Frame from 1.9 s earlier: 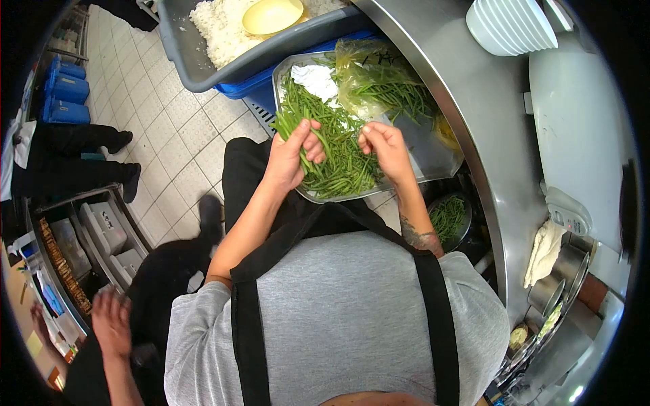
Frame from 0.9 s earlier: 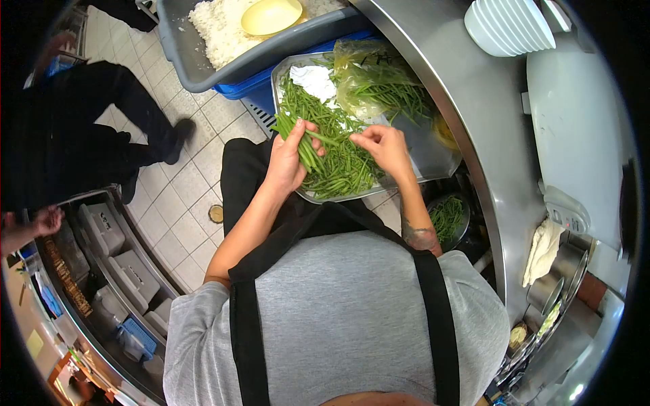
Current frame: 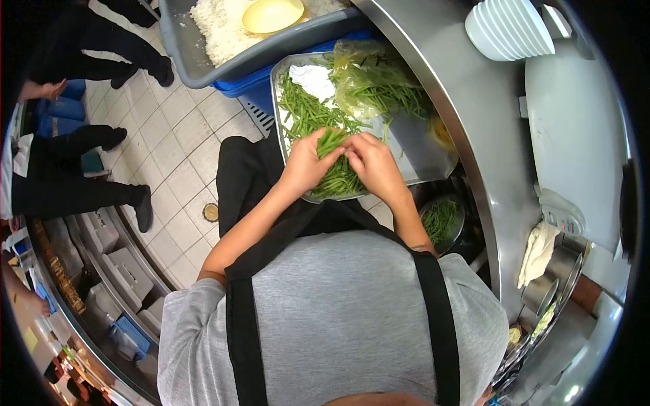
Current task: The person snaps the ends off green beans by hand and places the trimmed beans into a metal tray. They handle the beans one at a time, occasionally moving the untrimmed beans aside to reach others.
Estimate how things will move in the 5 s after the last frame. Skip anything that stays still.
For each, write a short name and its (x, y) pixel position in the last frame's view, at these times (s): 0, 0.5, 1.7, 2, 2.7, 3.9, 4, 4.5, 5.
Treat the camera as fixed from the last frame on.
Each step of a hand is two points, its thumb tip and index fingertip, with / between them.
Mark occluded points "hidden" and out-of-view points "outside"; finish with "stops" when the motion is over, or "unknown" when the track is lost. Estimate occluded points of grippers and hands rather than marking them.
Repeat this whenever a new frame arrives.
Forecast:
bunch of green beans: (327, 145) (327, 148) (300, 136) (304, 139) (307, 141) (307, 140) (312, 140) (324, 148) (311, 141)
left hand: (340, 147)/(337, 139) (325, 155)/(325, 146) (319, 131)/(320, 138) (324, 133)/(324, 141) (328, 137)/(327, 142) (318, 138)/(321, 146) (324, 142)/(325, 151) (339, 150)/(339, 158) (330, 145)/(326, 150)
right hand: (351, 152)/(351, 145) (349, 147)/(348, 141) (345, 142)/(344, 144) (356, 133)/(352, 141) (360, 135)/(359, 135) (339, 138)/(337, 133) (342, 138)/(340, 132) (352, 130)/(347, 138) (366, 101)/(366, 92)

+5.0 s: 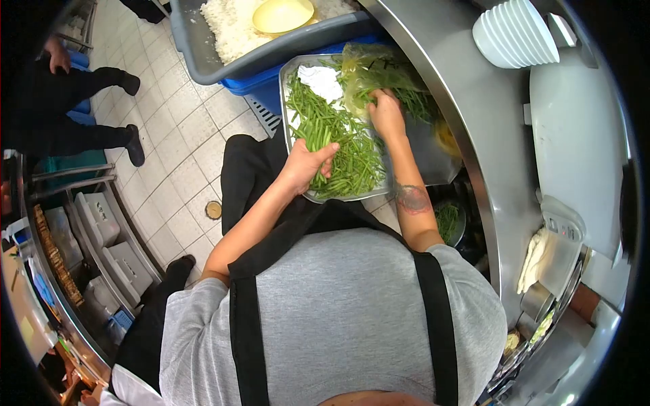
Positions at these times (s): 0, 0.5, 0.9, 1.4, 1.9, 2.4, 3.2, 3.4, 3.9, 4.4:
bunch of green beans: (318, 141) (330, 143) (316, 138) (323, 144) (303, 141) (300, 135) (306, 136) (305, 143) (316, 143) (313, 140)
left hand: (337, 145)/(333, 150) (350, 150)/(347, 150) (329, 145)/(329, 137) (337, 149)/(337, 142) (318, 127)/(327, 133) (320, 127)/(324, 127) (323, 128)/(325, 137) (305, 120)/(312, 132) (337, 146)/(333, 149) (333, 144)/(330, 148)
right hand: (373, 104)/(373, 95) (352, 139)/(351, 132) (353, 139)/(352, 136) (354, 141)/(351, 147) (341, 152)/(333, 159) (366, 123)/(361, 141) (375, 118)/(366, 123) (373, 141)/(369, 135) (366, 156)/(366, 150) (348, 135)/(356, 137)

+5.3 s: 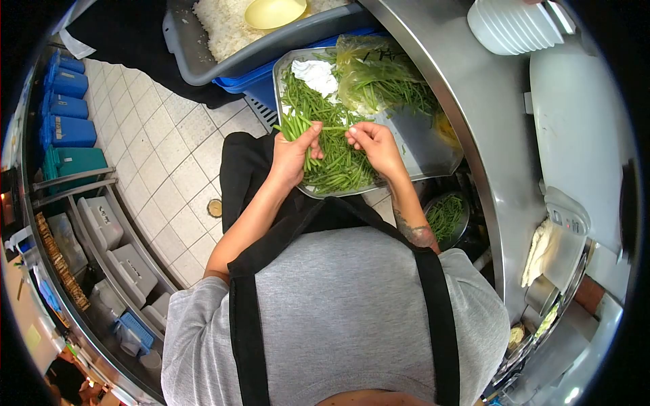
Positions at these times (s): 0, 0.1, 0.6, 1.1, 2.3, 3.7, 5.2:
bunch of green beans: (298, 133) (298, 133) (302, 134) (300, 138) (298, 140) (322, 145) (293, 134)
left hand: (318, 126)/(320, 125) (319, 125)/(321, 124) (321, 128)/(326, 126) (313, 124)/(322, 126) (309, 127)/(312, 126) (339, 152)/(337, 145) (307, 122)/(311, 121)
right hand: (350, 131)/(346, 136) (352, 128)/(347, 133) (335, 145)/(332, 145) (335, 144)/(326, 147) (348, 138)/(348, 129) (353, 149)/(357, 145) (333, 156)/(325, 162)

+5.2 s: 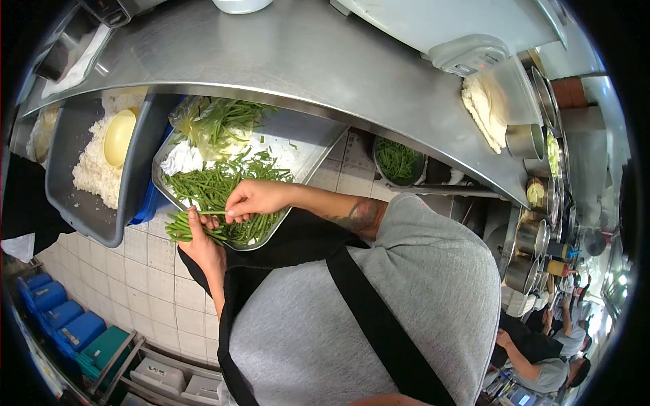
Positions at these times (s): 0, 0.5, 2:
right hand: (231, 215)/(232, 222) (233, 162)/(232, 167) (225, 169)/(222, 172)

